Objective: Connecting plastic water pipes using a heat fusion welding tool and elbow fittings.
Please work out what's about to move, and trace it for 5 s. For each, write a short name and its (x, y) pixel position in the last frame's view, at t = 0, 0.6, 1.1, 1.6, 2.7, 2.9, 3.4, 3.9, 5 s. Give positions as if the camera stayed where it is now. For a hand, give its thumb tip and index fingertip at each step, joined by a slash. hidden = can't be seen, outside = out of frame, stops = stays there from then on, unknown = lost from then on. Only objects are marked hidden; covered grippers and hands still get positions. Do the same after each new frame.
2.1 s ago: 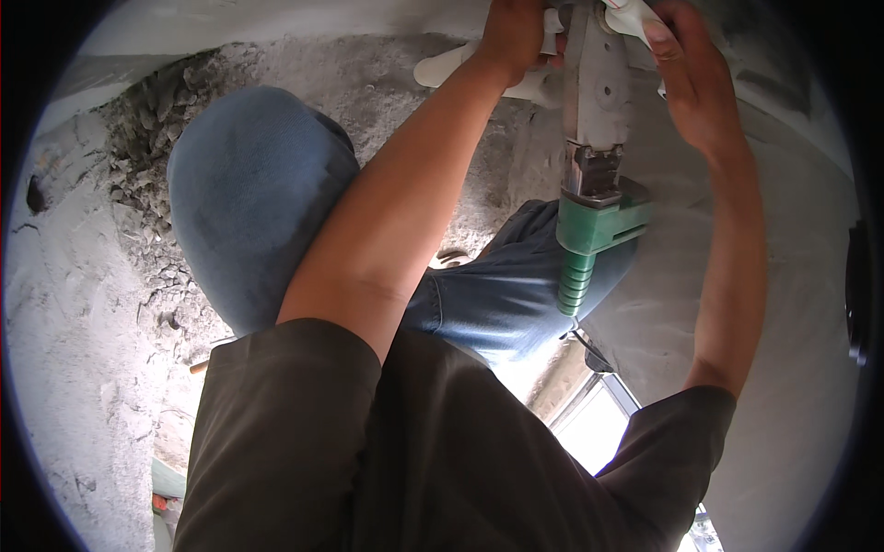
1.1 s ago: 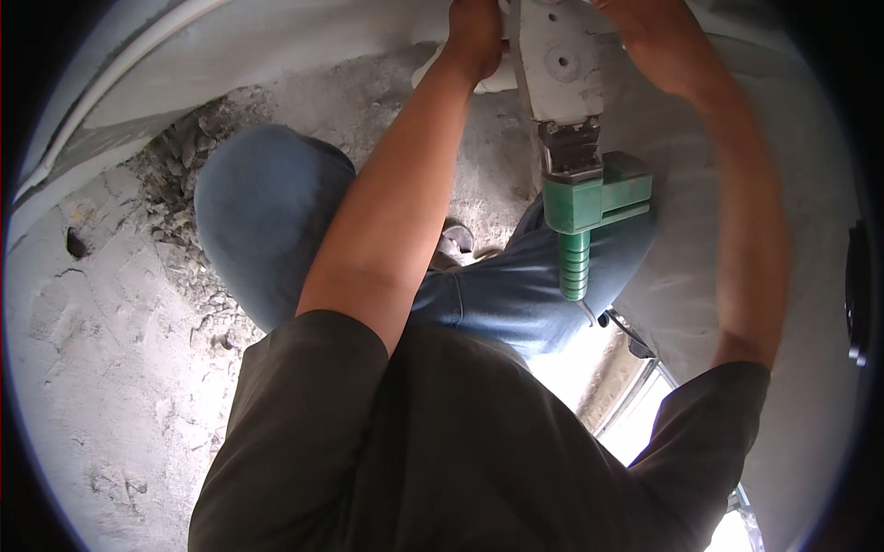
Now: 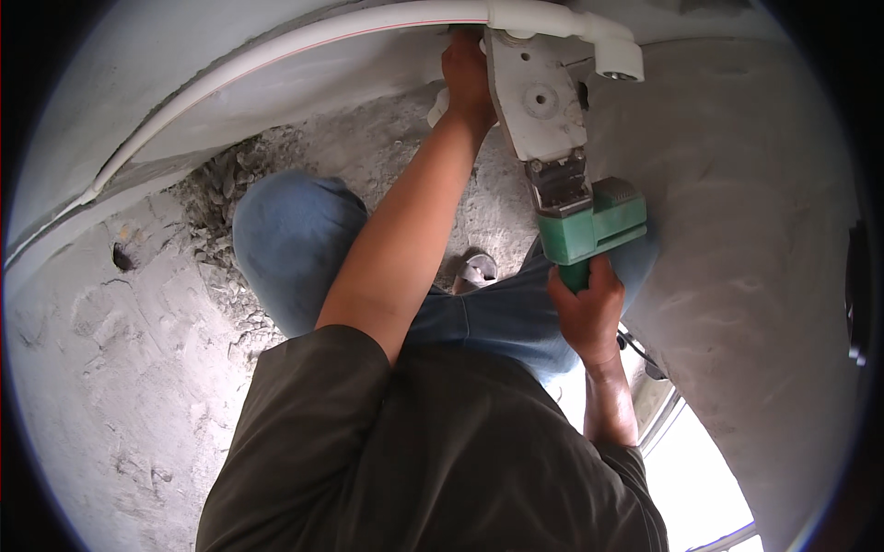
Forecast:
green-handled pipe fusion welder: (559, 184) (566, 187) (575, 174) (569, 161) (545, 237) (519, 228) stops
white threaded elbow fitting: hidden (484, 53) (453, 91) (368, 85) (357, 71) (350, 68) (365, 84) (454, 125) (504, 68)
white red-striped pipe with tee and elbow: (345, 25) (345, 25) (345, 25) (345, 25) (345, 25) (345, 25) (345, 25) (293, 25) (212, 67)
left hand: (511, 46)/(487, 35) (509, 78)/(489, 38) (432, 84)/(459, 85) (334, 40)/(376, 30) (333, 10)/(358, 49) (327, 11)/(365, 46) (343, 30)/(382, 70) (441, 97)/(471, 104) (495, 22)/(517, 36)
right hand: (562, 270)/(576, 255) (569, 272)/(581, 255) (582, 265)/(593, 254) (585, 254)/(592, 235) (539, 285)/(541, 289) (518, 269)/(521, 275) (562, 222)/(570, 203) (522, 49)/(513, 16) (525, 53)/(525, 37)

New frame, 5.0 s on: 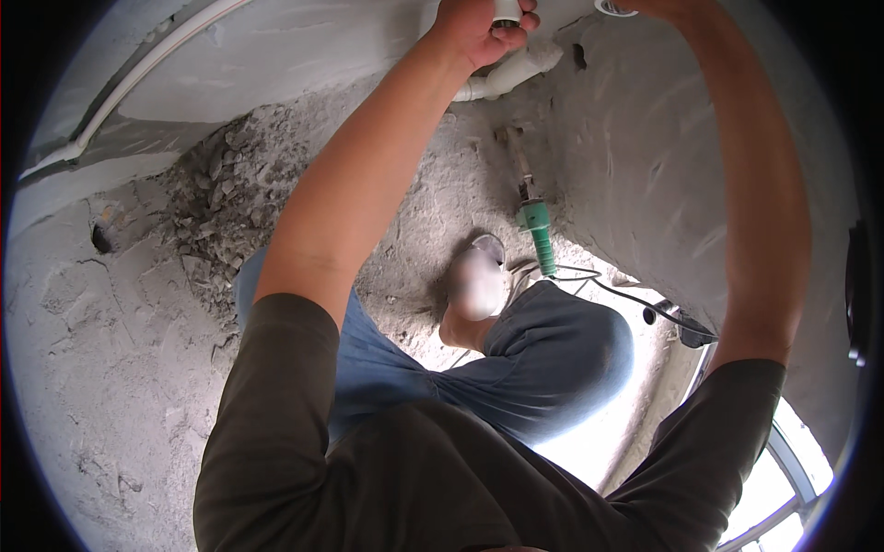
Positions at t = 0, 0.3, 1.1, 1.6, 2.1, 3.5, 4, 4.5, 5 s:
white threaded elbow fitting: (506, 11) hidden hidden outside outside hidden outside outside outside
white red-striped pipe with tee and elbow: (214, 12) (192, 23) (210, 11) outside outside outside outside hidden hidden
right hand: outside outside outside outside outside/(476, 3) outside outside outside outside

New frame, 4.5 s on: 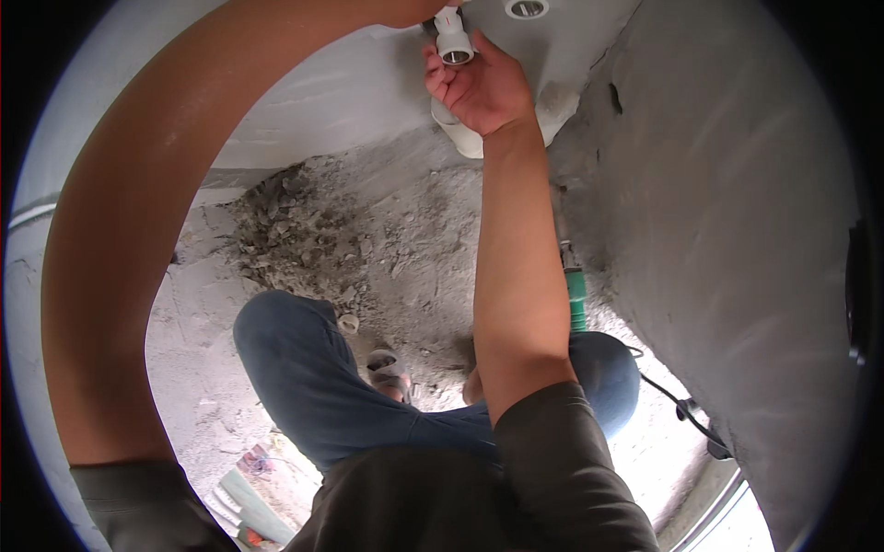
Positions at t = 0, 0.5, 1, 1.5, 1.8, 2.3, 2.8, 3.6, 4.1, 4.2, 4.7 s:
white threaded elbow fitting: (453, 40) (454, 33) (454, 40) (452, 49) hidden hidden hidden (452, 23) (457, 23) (451, 22) (458, 20)
white red-striped pipe with tee and elbow: hidden hidden hidden (256, 66) (255, 57) (266, 48) (269, 50) (266, 51) (265, 52) (260, 53) (240, 67)
left hand: outside outside outside outside outside outside outside (420, 4)/outside (314, 8)/(321, 21) (320, 7)/(328, 19) outside/(368, 4)
right hand: (475, 32)/(434, 35) (468, 23)/(428, 33) (472, 15)/(434, 20) (440, 27)/(434, 37) (437, 28)/(438, 49) (433, 27)/(436, 45) (434, 30)/(437, 46) (425, 40)/(442, 52) (425, 35)/(440, 48) (427, 35)/(441, 49) (433, 36)/(444, 53)

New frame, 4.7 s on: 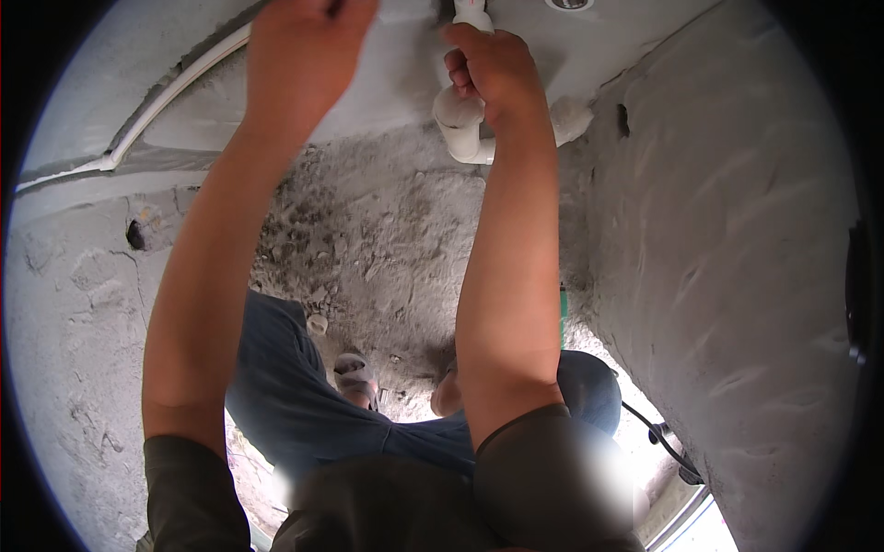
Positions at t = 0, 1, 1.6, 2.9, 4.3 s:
white red-striped pipe with tee and elbow: (228, 44) (254, 35) (255, 33) (284, 13) outside
right hand: (442, 32)/(451, 51) (446, 24)/(450, 42) (436, 40)/(451, 48) (440, 18)/(442, 36) (438, 21)/(438, 23)

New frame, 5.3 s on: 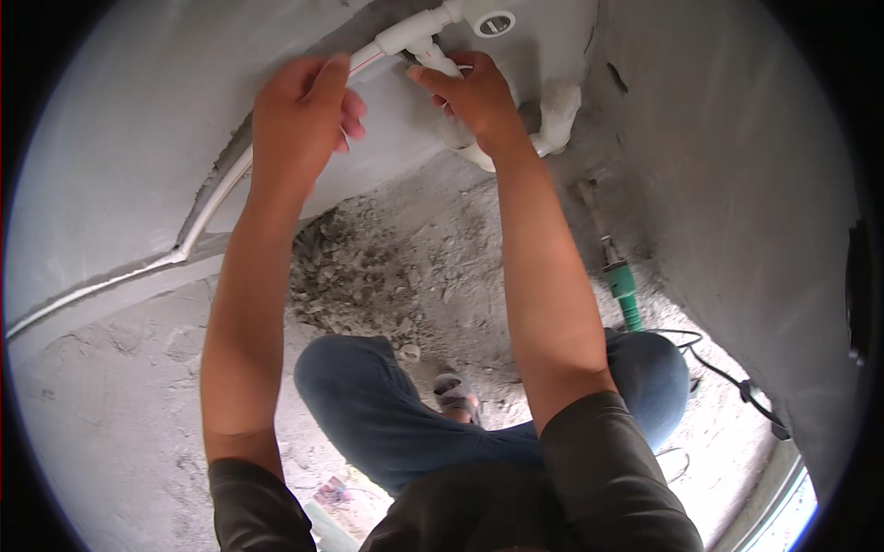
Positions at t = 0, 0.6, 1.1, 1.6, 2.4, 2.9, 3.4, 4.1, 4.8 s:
white threaded elbow fitting: (438, 62) (433, 49) (428, 46) stops
white red-striped pipe with tee and elbow: (283, 121) (270, 116) (270, 117) (264, 117) (265, 118) (265, 119) (262, 120) (263, 119) (253, 127)
left hand: (343, 66)/(349, 79) (291, 89)/(301, 90) (290, 86)/(299, 91) (284, 85)/(294, 85) (288, 85)/(295, 85) (288, 84)/(296, 85) (280, 85)/(292, 89) (280, 88)/(288, 90) (355, 48)/(349, 29)
right hand: (411, 73)/(441, 66) (422, 64)/(456, 47) (416, 63)/(446, 50) stops

